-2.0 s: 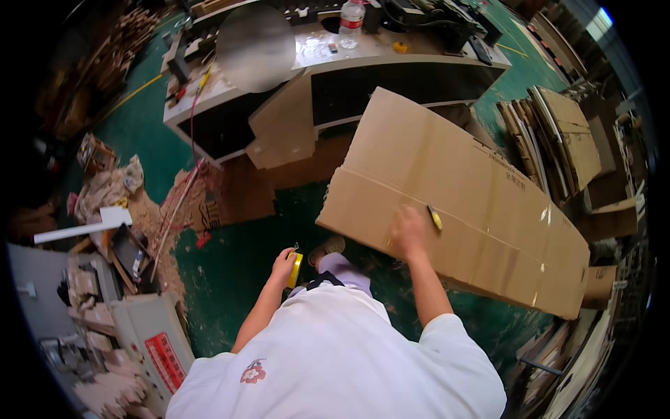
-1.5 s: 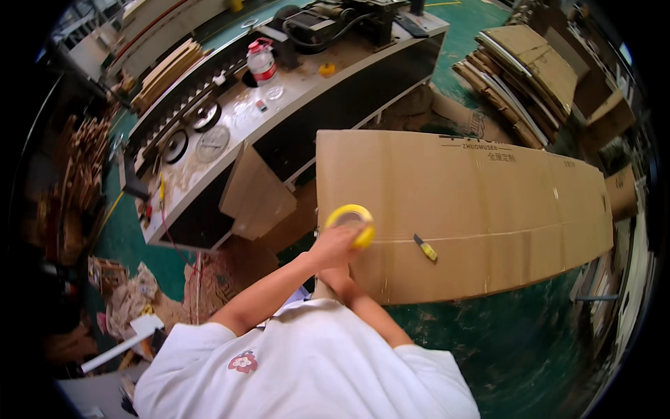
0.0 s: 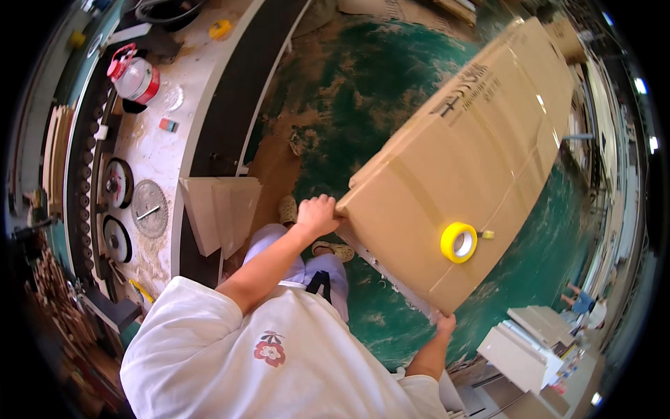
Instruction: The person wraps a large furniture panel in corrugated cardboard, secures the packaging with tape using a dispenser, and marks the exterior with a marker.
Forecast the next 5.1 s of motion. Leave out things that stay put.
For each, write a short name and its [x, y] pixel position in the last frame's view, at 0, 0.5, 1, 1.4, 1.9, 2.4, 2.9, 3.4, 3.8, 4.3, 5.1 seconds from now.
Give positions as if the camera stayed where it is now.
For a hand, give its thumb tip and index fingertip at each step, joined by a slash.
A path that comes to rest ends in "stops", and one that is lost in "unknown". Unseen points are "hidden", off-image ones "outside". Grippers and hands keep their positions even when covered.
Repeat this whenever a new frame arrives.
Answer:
yellow tape roll: [459, 242] [459, 242] [459, 242] [459, 242] [459, 242] [459, 242] [459, 242] [459, 242] [459, 242] [457, 239] [446, 268]
long cardboard-wrapped panel: [476, 168] [471, 198] [480, 192] [488, 192] [482, 194] [468, 187] [487, 196] [487, 200] [488, 198] [525, 164] [525, 164]
left hand: [343, 218]/[329, 208] [332, 204]/[322, 197] [326, 191]/[323, 194] [324, 190]/[320, 195] [328, 187]/[325, 191] [315, 174]/[319, 174] [352, 182]/[341, 173] [416, 286]/[431, 294] [411, 280]/[431, 287] [432, 249]/[447, 243] [428, 280]/[435, 272]
right hand: [436, 310]/[441, 309] [434, 308]/[434, 310] [414, 290]/[412, 292] [429, 313]/[426, 316] [428, 308]/[423, 305] [430, 301]/[421, 299] [435, 310]/[431, 306] [398, 276]/[397, 270] [427, 289]/[420, 288] [447, 303]/[447, 311] [458, 258]/[457, 263]

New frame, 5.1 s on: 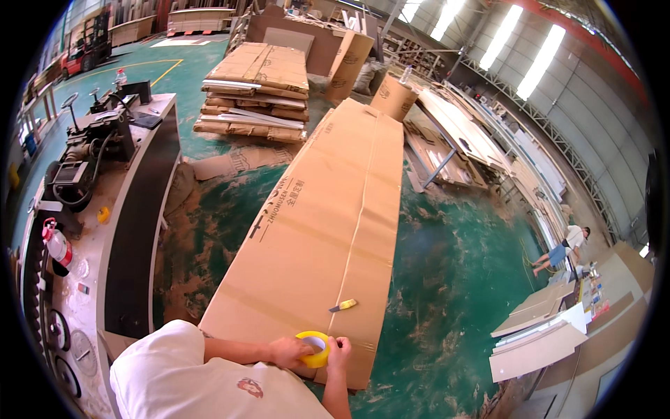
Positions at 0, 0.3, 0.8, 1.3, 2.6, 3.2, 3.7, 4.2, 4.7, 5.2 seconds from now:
yellow tape roll: [312, 349] [315, 355] [313, 355] [310, 363] [382, 298] [375, 293] [372, 295] [341, 312] [320, 403] [303, 318]
yellow utility knife: [344, 306] [344, 306] [344, 306] [344, 306] [344, 306] [344, 306] [343, 353] [354, 347] [363, 342] [363, 342]
left hand: [304, 365]/[309, 356] [303, 370]/[310, 363] [297, 369]/[307, 361] [288, 373]/[299, 369] [373, 320]/[379, 308] [370, 320]/[369, 317] [369, 321]/[368, 320] [356, 311]/[357, 306] [296, 414]/[313, 411] [295, 328]/[308, 323]
right hand: [330, 337]/[334, 342] [342, 354]/[342, 349] [332, 360]/[333, 356] [328, 370]/[328, 369] [344, 383]/[337, 368] [352, 312]/[353, 312] [351, 340]/[348, 347] [356, 313]/[353, 313] [282, 389]/[283, 387] [273, 377]/[256, 363]

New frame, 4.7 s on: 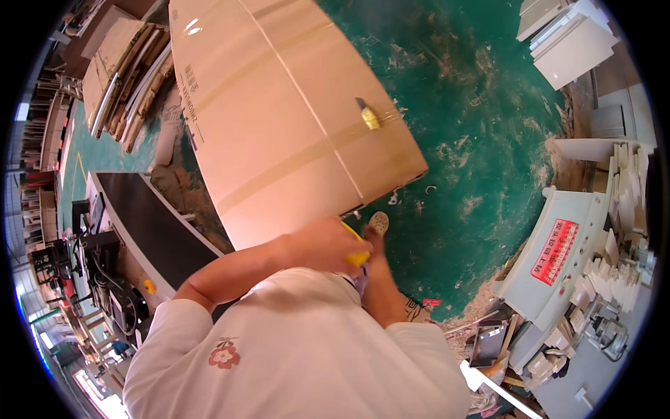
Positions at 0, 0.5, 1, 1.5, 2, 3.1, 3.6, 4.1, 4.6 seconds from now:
yellow tape roll: [353, 246] [245, 196] [213, 166] [208, 172] [222, 225] [187, 196] [183, 190] [187, 194] [203, 199]
yellow utility knife: [367, 114] [367, 114] [367, 114] [275, 203] [252, 160] [252, 160] [249, 156] [232, 238] hidden
left hand: [355, 273]/[368, 250] [251, 208]/[253, 188] [239, 175]/[239, 167] [234, 173]/[233, 175] [222, 219]/[234, 202] [197, 202]/[195, 188] [204, 200]/[206, 195] [205, 204]/[204, 206] [213, 220]/[214, 217]
right hand: [357, 228]/[357, 225] [326, 241]/[303, 249] [255, 171]/[261, 177] [261, 190]/[267, 192] [260, 207]/[270, 208] [264, 275]/[260, 279] [238, 166]/[246, 169] [234, 249]/[236, 250] [233, 232]/[238, 229]

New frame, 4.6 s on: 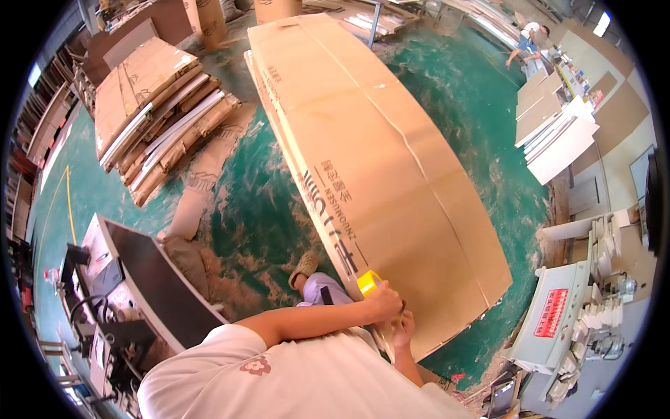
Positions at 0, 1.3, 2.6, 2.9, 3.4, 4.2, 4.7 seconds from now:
yellow tape roll: [374, 287] [223, 131] [283, 37] [283, 36] [271, 41] [235, 75] [237, 73]
yellow utility knife: hidden [327, 103] [302, 89] stops
left hand: [390, 310]/[388, 307] [238, 133]/[244, 132] [267, 64]/[277, 61] [263, 64]/[275, 59] [235, 69]/[247, 64] [276, 60]/[291, 55] [333, 54]/[341, 47]
right hand: [392, 321]/[394, 319] [326, 102]/[336, 108] [352, 41]/[357, 50] [295, 48]/[303, 51] [279, 47]/[280, 61] [242, 89]/[240, 100] [265, 96]/[267, 100]

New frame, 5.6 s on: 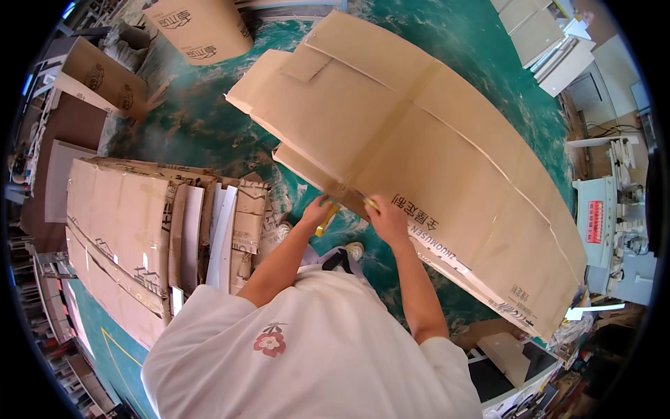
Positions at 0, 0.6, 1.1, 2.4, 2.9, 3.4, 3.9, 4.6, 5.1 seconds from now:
yellow tape roll: [327, 220] [313, 215] [267, 194] [301, 117] [307, 105] [271, 139] [267, 150] hidden hidden
yellow utility knife: [368, 202] [361, 194] [351, 173] hidden [373, 135] [373, 135] [373, 135] [373, 135] [327, 151]
left hand: [332, 201]/[328, 198] [324, 199]/[329, 197] [274, 180]/[281, 179] [287, 132]/[298, 121] [266, 138]/[282, 120] [270, 120]/[290, 93] [276, 117]/[293, 98] [281, 143]/[289, 121] [287, 139]/[283, 139]
right hand: [370, 207]/[375, 200] [363, 201]/[366, 202] [351, 178]/[361, 174] [364, 34]/[373, 37] [299, 109]/[301, 115] [264, 134]/[272, 146] [268, 143]/[272, 156] [347, 152]/[363, 150] [331, 159]/[335, 161]

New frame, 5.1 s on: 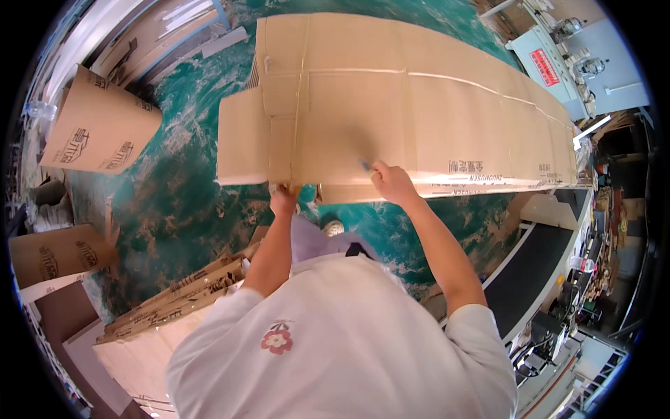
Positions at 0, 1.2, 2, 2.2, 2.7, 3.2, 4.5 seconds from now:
yellow tape roll: hidden [207, 212] [333, 54] stops
yellow utility knife: [371, 169] [356, 116] stops
long cardboard-wrapped panel: [403, 110] [403, 110] [403, 110] [403, 110] [392, 109] [382, 108] [377, 108]
left hand: [299, 180]/[287, 182] [200, 199]/[202, 195] [276, 54]/[293, 43] [284, 27]/[292, 18] [275, 36]/[277, 29] stops
right hand: [377, 173]/[378, 172] [329, 180]/[330, 186] [312, 185]/[314, 179] [291, 179]/[308, 188] [264, 179]/[275, 208] [254, 183]/[257, 208] [264, 181]/[257, 183]

